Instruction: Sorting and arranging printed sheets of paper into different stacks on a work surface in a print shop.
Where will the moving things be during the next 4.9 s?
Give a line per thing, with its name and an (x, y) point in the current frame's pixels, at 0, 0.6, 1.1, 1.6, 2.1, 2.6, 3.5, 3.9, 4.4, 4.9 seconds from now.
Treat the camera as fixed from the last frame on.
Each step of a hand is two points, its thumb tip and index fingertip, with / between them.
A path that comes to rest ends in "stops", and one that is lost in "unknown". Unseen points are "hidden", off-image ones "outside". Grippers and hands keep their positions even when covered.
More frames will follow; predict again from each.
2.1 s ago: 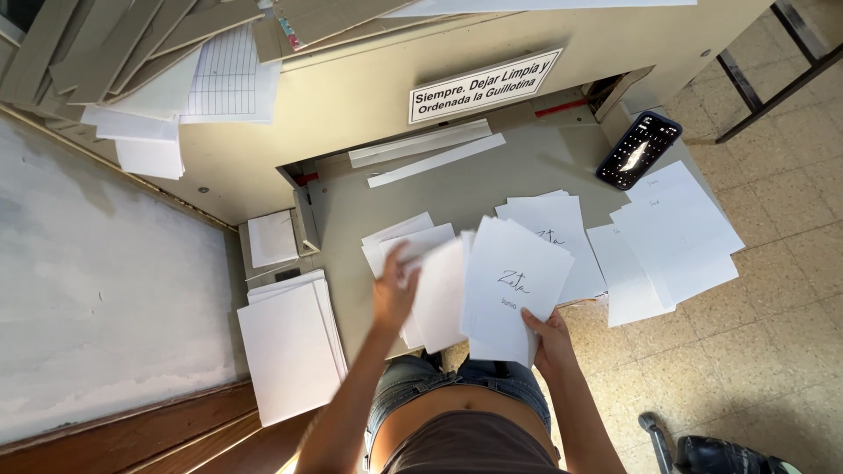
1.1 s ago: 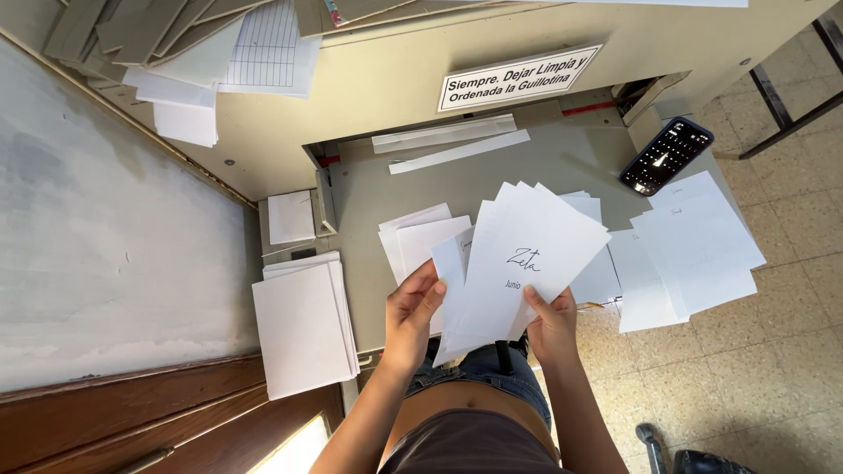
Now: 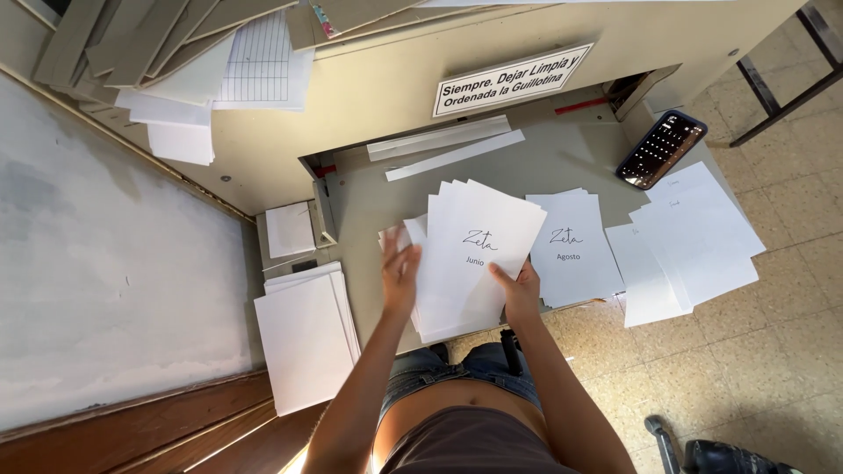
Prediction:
stack of sheets with Zeta Junio cover: (477, 254) (553, 300) (590, 303) (539, 295) (571, 289) (547, 312) (577, 304) (568, 297) (545, 310) (565, 328)
white printed sheet: (440, 262) (440, 262) (465, 270) (535, 298) hidden hidden hidden hidden hidden hidden
white printed sheet: hidden hidden hidden (444, 255) (450, 275) (487, 327) hidden hidden hidden hidden
white printed sheet: hidden hidden hidden hidden hidden (456, 270) (456, 270) (456, 284) (527, 346) hidden
left hand: (421, 247)/(423, 242) (447, 250)/(441, 230) (420, 250)/(421, 231) (463, 252)/(497, 254) (415, 251)/(412, 227) (494, 294)/(495, 292) (420, 254)/(417, 226) (416, 247)/(427, 227) (508, 293)/(523, 297) (414, 258)/(407, 232)
right hand: (482, 261)/(499, 253) (552, 314)/(555, 295) (575, 323)/(577, 310) (541, 310)/(549, 292) (562, 319)/(570, 299) (556, 320)/(567, 298) (579, 322)/(588, 300) (569, 314)/(577, 294) (549, 318)/(554, 298) (561, 342)/(570, 318)

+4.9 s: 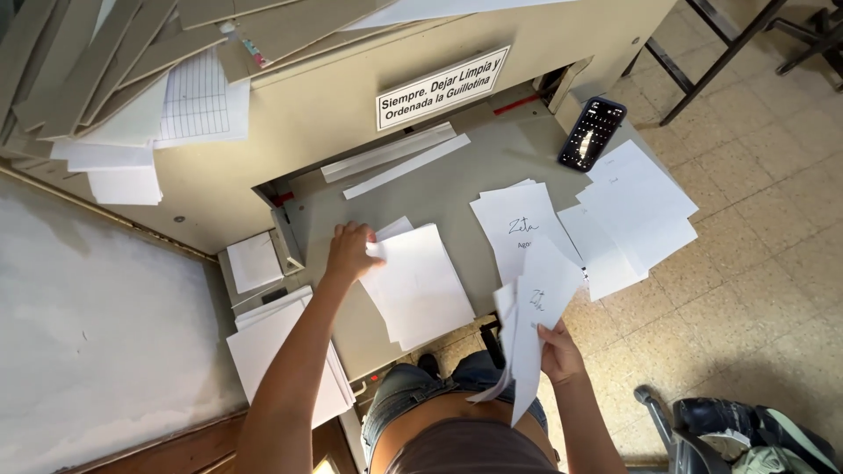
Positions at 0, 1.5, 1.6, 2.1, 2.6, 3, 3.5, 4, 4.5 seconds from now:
stack of sheets with Zeta Junio cover: (536, 309) (805, 332) (811, 319) (820, 255) (755, 216) (657, 201) (575, 211) (581, 204) (581, 189)
white sheet with small heading: (637, 216) (637, 218) (639, 215) (742, 203) hidden hidden hidden hidden hidden
left hand: (383, 267)/(372, 243) (599, 198)/(598, 181) (600, 193)/(599, 181) (717, 186)/(715, 179) (758, 231)/(717, 215) (643, 227)/(591, 233) (579, 216)/(534, 198) (584, 212)/(549, 203) (561, 239)/(547, 231)
right hand: (535, 323)/(539, 299) (825, 313)/(807, 294) (828, 300)/(810, 282) (814, 268)/(810, 252) (774, 237)/(756, 208) (673, 217)/(662, 192) (583, 221)/(578, 200) (580, 218)/(577, 205) (593, 207)/(586, 195)

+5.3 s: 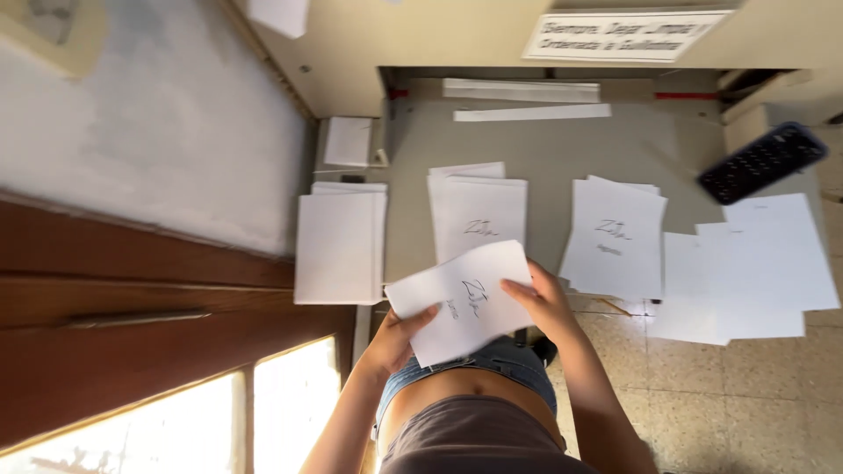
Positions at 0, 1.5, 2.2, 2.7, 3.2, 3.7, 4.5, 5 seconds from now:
left hand: (442, 310)/(437, 297) (476, 289)/(491, 247) (487, 275)/(502, 247) (502, 285)/(501, 268) (491, 285)/(496, 271) stops
right hand: (499, 287)/(501, 263) (727, 239)/(742, 183) (794, 211)/(805, 160) (788, 207)/(791, 162) (786, 214)/(799, 173) (767, 227)/(770, 181) (778, 224)/(778, 179) (776, 223)/(776, 177)

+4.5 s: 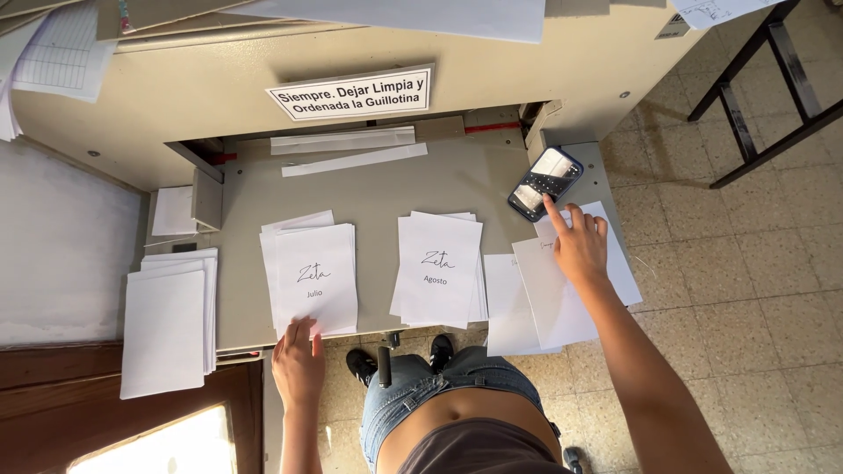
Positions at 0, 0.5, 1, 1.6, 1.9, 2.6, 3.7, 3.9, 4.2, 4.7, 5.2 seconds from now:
Zeta Julio cover sheet: (314, 279) (314, 279) (314, 279) (314, 279) (314, 279) (314, 279) (330, 329) (338, 313) (307, 290) stops
left hand: (314, 338)/(312, 322) (314, 338)/(311, 321) (311, 336)/(312, 323) (300, 334)/(303, 327) (293, 339)/(297, 331) (276, 342)/(282, 337) (257, 420)/(260, 423) (276, 380)/(282, 376) (263, 394)/(273, 392) (259, 356)/(263, 354) (286, 345)/(290, 339)
right hand: (566, 236)/(546, 198) (564, 235)/(546, 197) (564, 232)/(547, 192) (500, 300)/(498, 274) (465, 345)/(476, 333) (362, 400)/(385, 372) (345, 371)/(326, 342) (328, 349)/(323, 331) (312, 329)/(281, 299) (302, 348)/(304, 301) (318, 351)/(321, 316)

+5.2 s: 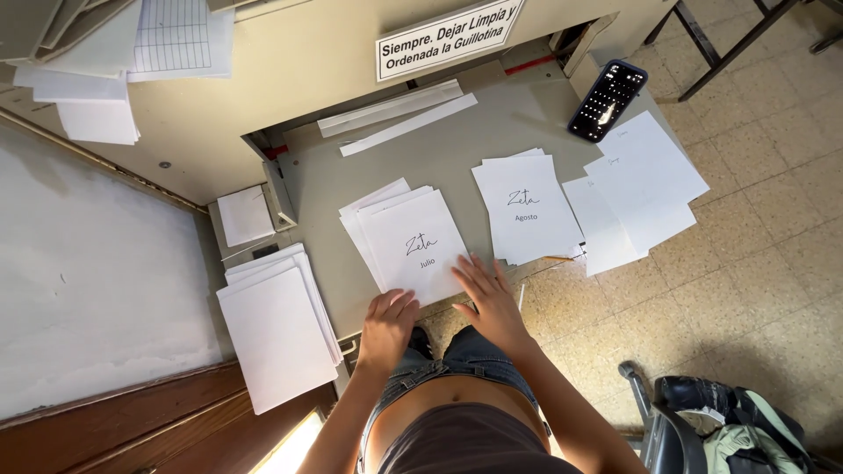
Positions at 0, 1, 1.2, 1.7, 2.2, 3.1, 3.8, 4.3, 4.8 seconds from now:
Zeta Julio cover sheet: (421, 249) (430, 258) (431, 286) (446, 274) (426, 290) (426, 288) (529, 235) (440, 254) (447, 262)
left hand: (414, 309)/(416, 302) (410, 317)/(415, 320) (416, 333)/(419, 329) (411, 331)/(412, 329) (412, 330)/(408, 340) (424, 336)/(417, 349) (418, 308)/(416, 284) (410, 304)/(411, 296) (398, 306)/(389, 272)
right hand: (452, 303)/(449, 268) (458, 297)/(432, 282) (457, 323)/(440, 310) (460, 313)/(444, 310) (449, 328)/(442, 321) (451, 325)/(443, 320) (533, 264)/(547, 261) (463, 293)/(440, 283) (481, 303)/(477, 269)

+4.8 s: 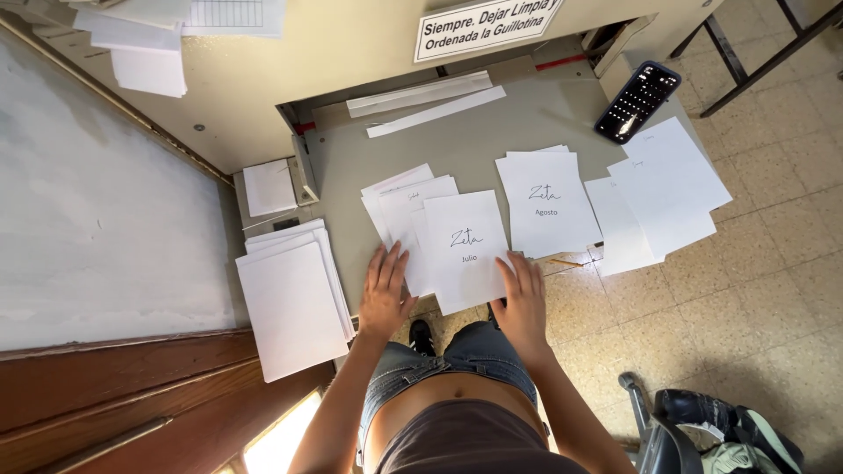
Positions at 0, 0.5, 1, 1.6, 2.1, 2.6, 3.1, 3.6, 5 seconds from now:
Zeta Julio cover sheet: (466, 250) (488, 229) (486, 237) (507, 242) (428, 244) (491, 210) (475, 227) (477, 208) (453, 242)
left hand: (414, 290)/(408, 255) (422, 289)/(409, 261) (418, 288)/(413, 274) (411, 292)/(419, 287) (420, 299)/(426, 297) (434, 292)/(432, 277) (430, 299)/(435, 271) (427, 287)/(440, 278) (430, 288)/(431, 301)
right hand: (497, 293)/(496, 259) (510, 264)/(512, 265) (513, 258)/(516, 257) (525, 263)/(525, 263) (428, 309)/(429, 282) (519, 257)/(513, 242) (505, 271)/(491, 250) (506, 266)/(504, 240) (452, 302)/(452, 274)

